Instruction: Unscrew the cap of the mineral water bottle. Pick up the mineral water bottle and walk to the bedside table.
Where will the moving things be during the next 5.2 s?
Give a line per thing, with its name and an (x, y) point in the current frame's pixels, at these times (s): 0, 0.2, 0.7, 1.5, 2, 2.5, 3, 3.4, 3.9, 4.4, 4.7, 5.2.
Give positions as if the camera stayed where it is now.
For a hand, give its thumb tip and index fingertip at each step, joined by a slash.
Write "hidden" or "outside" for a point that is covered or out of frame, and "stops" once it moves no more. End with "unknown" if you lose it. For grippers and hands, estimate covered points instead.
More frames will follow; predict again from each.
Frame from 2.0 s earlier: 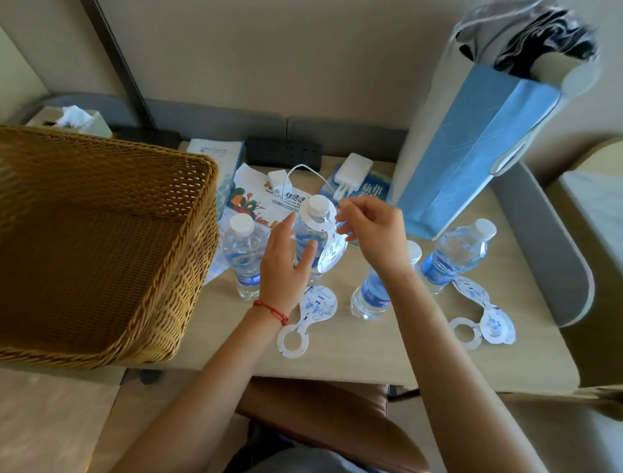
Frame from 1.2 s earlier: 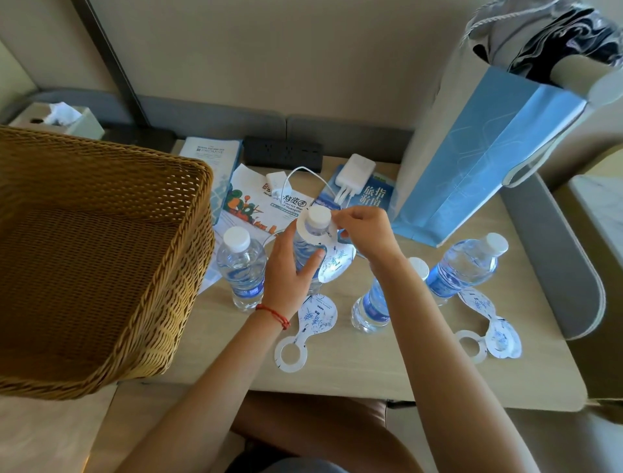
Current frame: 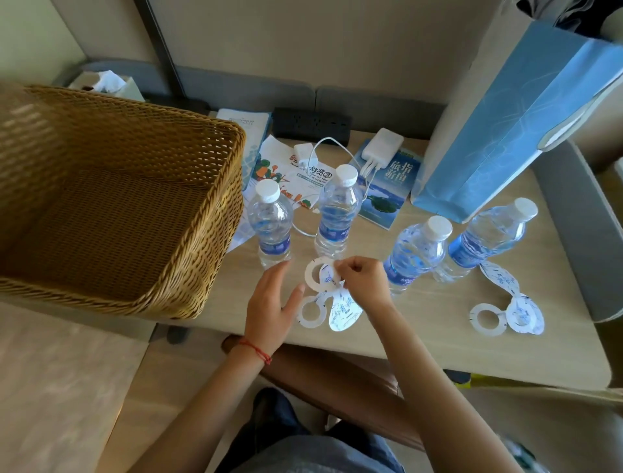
white paper bottle-neck tag: (338, 297) (335, 309) (338, 316) (338, 316) (338, 316) (338, 316) (338, 316) (338, 316) (338, 316) hidden hidden hidden
clear water bottle with blue label: (272, 224) (272, 224) (272, 224) (272, 225) (289, 242) (308, 296) (268, 363) outside outside outside outside hidden
clear water bottle with blue label: (414, 255) (414, 255) (414, 255) (414, 255) (411, 262) (433, 304) (397, 390) outside outside outside hidden hidden
left hand: (301, 285)/(291, 261) (297, 291)/(287, 266) (278, 272)/(264, 247) (288, 239)/(268, 217) (302, 255)/(290, 233) (319, 286)/(307, 275) (275, 338)/(273, 335) outside outside outside outside unknown
right hand: (336, 262)/(337, 278) (334, 273)/(338, 287) (350, 267)/(356, 260) (386, 267)/(415, 253) (383, 270)/(399, 258) (404, 290)/(405, 279) (367, 349)/(362, 328) outside/(191, 445) outside outside outside unknown

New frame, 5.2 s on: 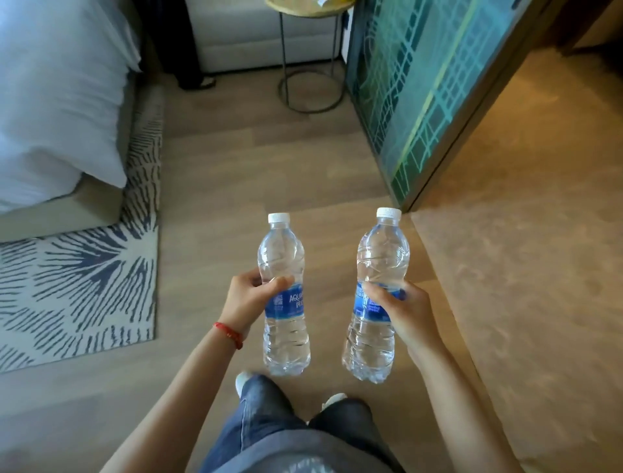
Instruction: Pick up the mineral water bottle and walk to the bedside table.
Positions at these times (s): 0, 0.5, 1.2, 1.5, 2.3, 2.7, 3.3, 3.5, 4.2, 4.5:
clear water bottle with blue label: (282, 295) (91, 274) outside outside outside outside outside outside outside outside
clear water bottle with blue label: (377, 295) (176, 248) outside outside outside outside outside outside outside outside
left hand: (293, 281)/(291, 281) (97, 256)/(99, 258) outside outside outside outside outside outside outside outside
right hand: (362, 287)/(362, 281) (160, 244)/(166, 243) outside outside outside outside outside outside outside outside

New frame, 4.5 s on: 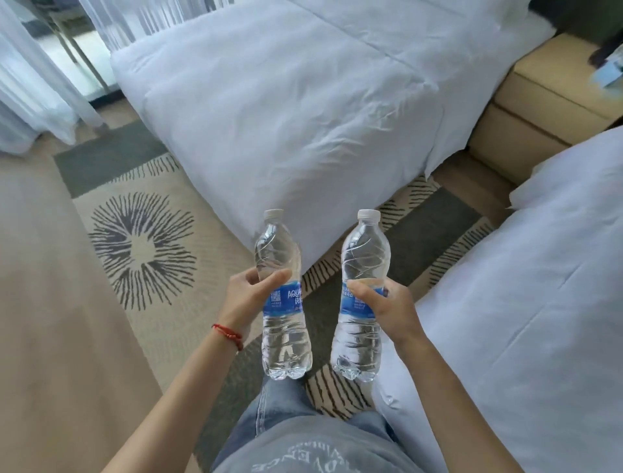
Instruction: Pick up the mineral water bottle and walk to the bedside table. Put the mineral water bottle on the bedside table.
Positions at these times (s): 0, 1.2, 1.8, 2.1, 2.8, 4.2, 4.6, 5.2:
clear water bottle with blue label: (281, 295) (483, 92) (545, 17) outside outside (584, 6) (575, 18) (570, 22)
clear water bottle with blue label: (361, 295) (543, 110) (594, 32) (608, 20) outside (609, 18) (599, 33) (598, 33)
left hand: (291, 274)/(284, 277) (492, 87)/(487, 93) (557, 12)/(548, 21) outside/(568, 5) outside (583, 16)/(578, 11) (574, 28)/(568, 23) (568, 33)/(565, 26)
right hand: (349, 281)/(354, 282) (539, 107)/(545, 113) (587, 32)/(588, 39) (602, 19)/(601, 27) outside (592, 25)/(605, 26) (582, 39)/(595, 41) (583, 39)/(593, 44)

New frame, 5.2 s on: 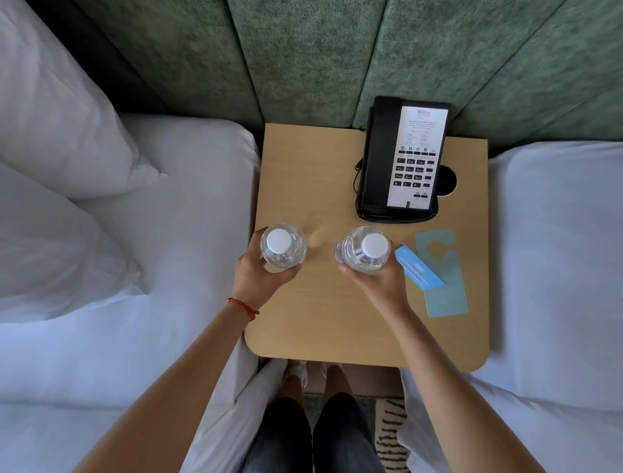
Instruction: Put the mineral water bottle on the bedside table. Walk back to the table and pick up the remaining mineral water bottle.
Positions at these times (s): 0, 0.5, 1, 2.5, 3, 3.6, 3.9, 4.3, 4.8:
left hand: (299, 266)/(277, 234) (288, 298)/(268, 271) (246, 375)/(223, 338) outside outside outside outside unknown
right hand: (339, 266)/(363, 242) (355, 298)/(380, 271) (289, 357)/(293, 306) outside outside outside outside unknown

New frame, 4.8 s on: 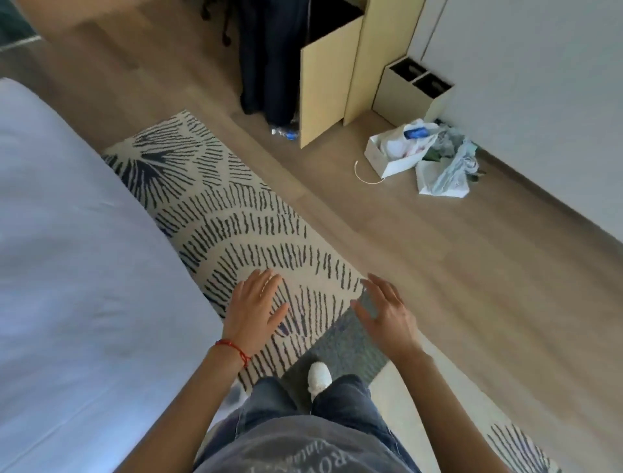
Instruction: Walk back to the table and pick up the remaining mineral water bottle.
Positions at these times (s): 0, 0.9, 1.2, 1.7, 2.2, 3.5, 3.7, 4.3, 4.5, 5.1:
left hand: (284, 301)/(275, 273) (126, 155)/(115, 161) (117, 112)/(102, 110) (61, 31)/(47, 32) outside outside outside outside outside outside
right hand: (352, 300)/(361, 279) (182, 142)/(182, 132) (158, 94)/(159, 85) (107, 24)/(108, 20) outside outside outside outside outside outside

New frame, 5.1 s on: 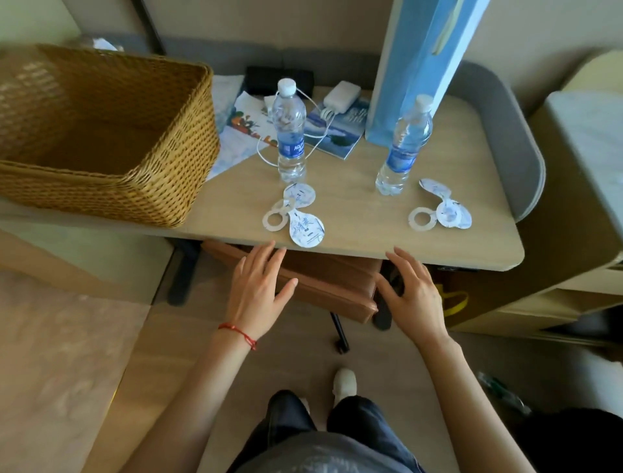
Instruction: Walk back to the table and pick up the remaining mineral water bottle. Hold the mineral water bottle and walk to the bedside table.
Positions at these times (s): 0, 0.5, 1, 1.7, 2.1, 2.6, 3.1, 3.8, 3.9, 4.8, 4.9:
clear water bottle with blue label: (289, 133) (289, 133) (289, 133) (287, 140) (288, 144) (278, 152) (264, 202) (152, 420) outside hidden hidden
clear water bottle with blue label: (406, 147) (406, 147) (406, 147) (409, 154) (394, 157) (372, 157) (338, 157) (194, 295) (163, 348) hidden hidden
left hand: (292, 281)/(279, 255) (313, 209)/(298, 193) (292, 174)/(271, 153) (301, 147)/(286, 131) (300, 147)/(288, 135) (286, 141)/(281, 133) (265, 180)/(259, 173) (131, 410)/(123, 416) outside unknown
right hand: (375, 274)/(388, 251) (392, 206)/(400, 188) (398, 173)/(424, 158) (384, 157)/(405, 148) (371, 160)/(389, 149) (361, 154)/(366, 149) (331, 153)/(331, 154) (181, 305)/(170, 297) (148, 363)/(134, 356) unknown

